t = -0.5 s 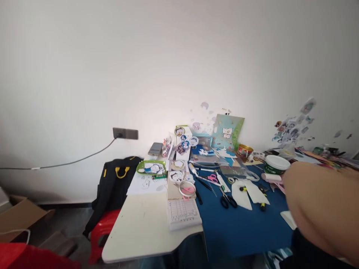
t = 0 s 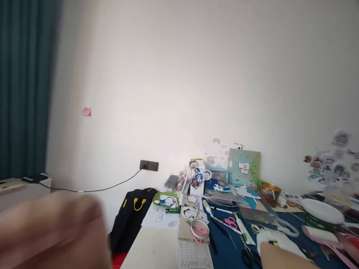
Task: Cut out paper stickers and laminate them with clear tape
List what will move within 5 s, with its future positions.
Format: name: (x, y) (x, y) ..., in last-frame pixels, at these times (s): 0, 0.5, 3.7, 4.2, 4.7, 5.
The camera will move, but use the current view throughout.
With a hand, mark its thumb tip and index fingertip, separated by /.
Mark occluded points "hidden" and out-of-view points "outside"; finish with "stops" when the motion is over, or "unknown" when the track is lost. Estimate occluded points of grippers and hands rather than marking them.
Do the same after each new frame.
round white paper sticker: (172, 223) (172, 223) (172, 223) (172, 223) (175, 219) (177, 216)

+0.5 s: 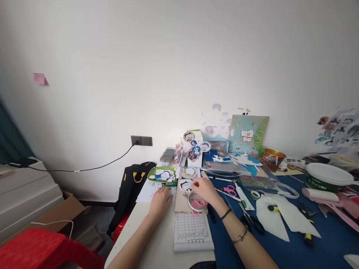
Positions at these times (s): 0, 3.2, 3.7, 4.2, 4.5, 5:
round white paper sticker: (168, 198) (168, 198) (168, 198) (170, 194) (171, 192) (173, 188)

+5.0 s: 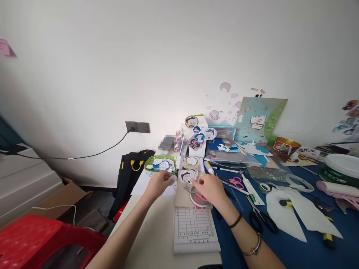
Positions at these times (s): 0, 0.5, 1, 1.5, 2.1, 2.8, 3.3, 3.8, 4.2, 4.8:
thin white tape roll: (200, 197) (198, 174) (189, 170) (194, 173) (217, 172) (215, 168) (230, 168) (197, 174) (194, 172) (194, 173)
round white paper sticker: (172, 179) (182, 172) (181, 174) (185, 178) (187, 164) (200, 149) (180, 141) (186, 144) stops
left hand: (175, 177)/(172, 179) (184, 172)/(182, 177) (183, 172)/(184, 178) (185, 177)/(185, 182) (188, 166)/(188, 167) (203, 152)/(202, 149) (179, 137)/(177, 139) (182, 141)/(186, 140) stops
right hand: (192, 179)/(202, 192) (195, 178)/(199, 187) (199, 170)/(195, 177) (207, 163)/(205, 164) (229, 157)/(227, 158) (218, 159)/(214, 161) (225, 144)/(223, 150) (192, 143)/(193, 151) (184, 146)/(185, 154) (186, 145)/(187, 152)

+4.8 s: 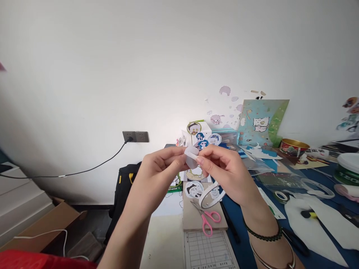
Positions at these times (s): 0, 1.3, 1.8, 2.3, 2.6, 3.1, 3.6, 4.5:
thin white tape roll: (212, 195) (221, 197) (214, 192) (207, 201) (213, 198) (208, 199) (208, 198) (220, 174)
round white paper sticker: (192, 157) (194, 156) (187, 147) (186, 146) (186, 147) (187, 147) (188, 148) (191, 150)
left hand: (192, 156)/(199, 151) (189, 155)/(190, 152) (182, 150)/(183, 157) (181, 148)/(180, 155) (182, 150)/(181, 156) (183, 151)/(181, 157) (184, 150)/(183, 157) (180, 146)/(186, 153)
right hand: (197, 159)/(199, 168) (199, 157)/(204, 151) (205, 149)/(208, 153) (193, 160)/(195, 170) (193, 160)/(196, 172) (193, 160)/(196, 171) (193, 160)/(197, 171) (207, 162)/(200, 164)

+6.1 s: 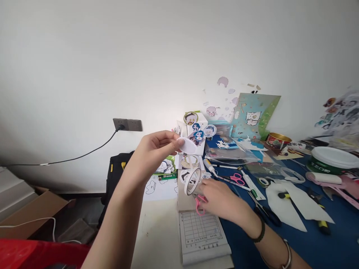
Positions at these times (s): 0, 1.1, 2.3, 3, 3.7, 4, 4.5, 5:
thin white tape roll: (193, 182) (187, 169) (193, 183) (193, 176) (193, 177) (192, 172) (179, 169) (183, 176)
round white paper sticker: (188, 146) (196, 153) (206, 158) (204, 156) (203, 153) (199, 152) (190, 148) (194, 152)
small pink scissors: hidden (235, 164) (228, 172) (224, 170) (251, 137) (219, 168) (186, 200) (190, 196)
left hand: (186, 141)/(182, 146) (192, 150)/(190, 152) (198, 155)/(196, 159) (198, 150)/(196, 153) (198, 149)/(195, 155) (194, 146)/(190, 153) (187, 146)/(183, 151) (187, 145)/(183, 154)

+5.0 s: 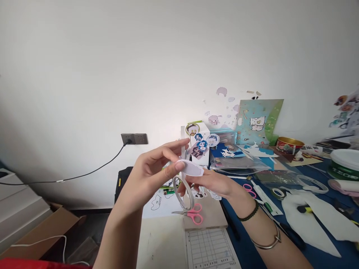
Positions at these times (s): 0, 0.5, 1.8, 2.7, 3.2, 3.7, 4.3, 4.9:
thin white tape roll: (183, 193) (186, 180) (197, 166) (202, 174) (209, 163) (208, 162) (211, 171) (218, 175)
round white paper sticker: (192, 168) (184, 160) (179, 186) (195, 176) (167, 159) (188, 169) (193, 146) (197, 159)
left hand: (185, 162)/(182, 172) (178, 156)/(177, 164) (177, 173)/(174, 177) (189, 170)/(189, 174) (181, 154)/(175, 161) (201, 168)/(196, 175) (196, 153)/(192, 158) (192, 158)/(192, 154)
right hand: (184, 177)/(181, 192) (186, 179)/(176, 194) (212, 155)/(199, 165) (208, 157)/(206, 162) (199, 163)/(206, 156) (198, 164)/(206, 158) (208, 153)/(211, 154) (210, 169)/(210, 178)

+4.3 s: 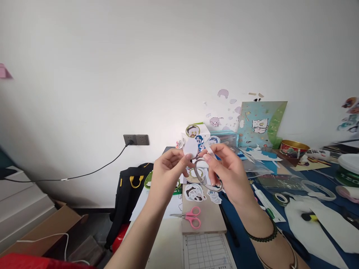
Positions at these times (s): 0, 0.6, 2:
thin white tape roll: (208, 174) (215, 178) (217, 184)
round white paper sticker: (191, 148) (194, 161) (195, 166)
right hand: (204, 156)/(208, 157) (207, 172)/(207, 181) (205, 165)/(205, 174)

